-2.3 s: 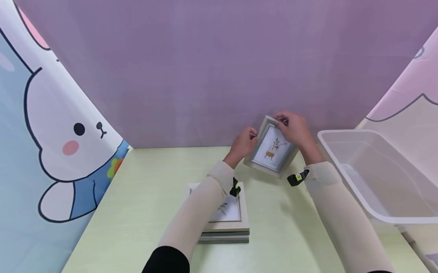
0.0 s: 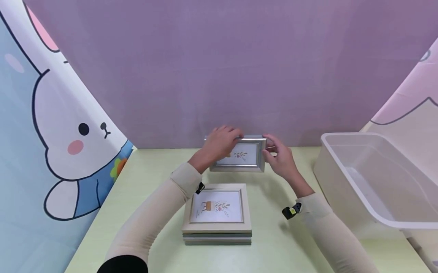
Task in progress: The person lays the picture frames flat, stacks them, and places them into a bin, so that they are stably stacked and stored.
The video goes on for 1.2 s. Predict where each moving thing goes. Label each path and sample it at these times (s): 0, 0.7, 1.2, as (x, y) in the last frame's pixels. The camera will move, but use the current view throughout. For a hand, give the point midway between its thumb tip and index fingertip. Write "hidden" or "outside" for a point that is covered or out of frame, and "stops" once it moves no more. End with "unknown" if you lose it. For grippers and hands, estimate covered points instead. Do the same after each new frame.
left hand: (239, 139) (216, 138) (212, 135)

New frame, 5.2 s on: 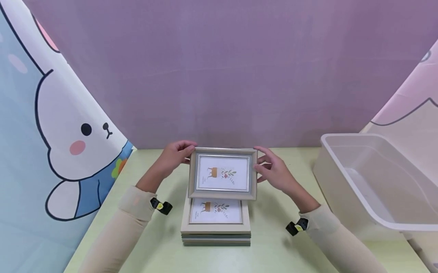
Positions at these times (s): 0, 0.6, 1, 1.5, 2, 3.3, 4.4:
silver-gray picture frame: hidden (217, 190) (216, 196) (218, 199) (218, 199) (216, 202) (216, 202)

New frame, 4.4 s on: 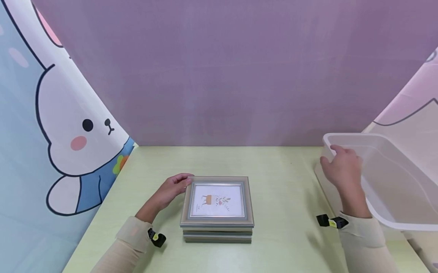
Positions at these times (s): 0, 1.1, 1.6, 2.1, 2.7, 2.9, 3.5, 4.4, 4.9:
translucent white plastic bin: (380, 185) (380, 185) (373, 182) (360, 176) (344, 169) (337, 167) (316, 161) (287, 155) (270, 150)
right hand: (327, 152) (341, 166) (333, 163) (322, 161) (312, 158) (306, 158) (292, 160) (271, 161) (258, 158)

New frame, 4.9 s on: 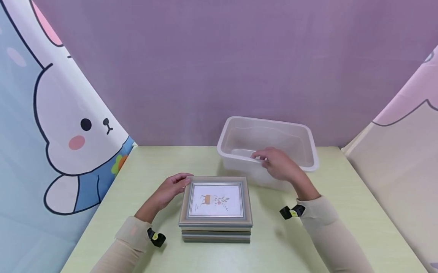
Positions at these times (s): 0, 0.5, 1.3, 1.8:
translucent white plastic bin: (267, 153) (252, 147) (239, 144) (235, 145)
right hand: (256, 160) (244, 157) (230, 157) (229, 156)

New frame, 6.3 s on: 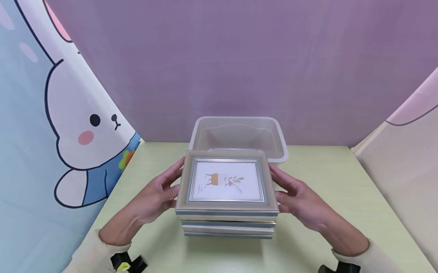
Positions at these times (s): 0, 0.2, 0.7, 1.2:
silver-gray picture frame: (227, 181) (228, 172) (233, 139) (240, 114)
stack of picture frames: (228, 225) (230, 219) (234, 186) (241, 154)
left hand: (184, 172) (182, 161) (183, 127) (197, 105)
right hand: (268, 179) (273, 169) (280, 137) (279, 110)

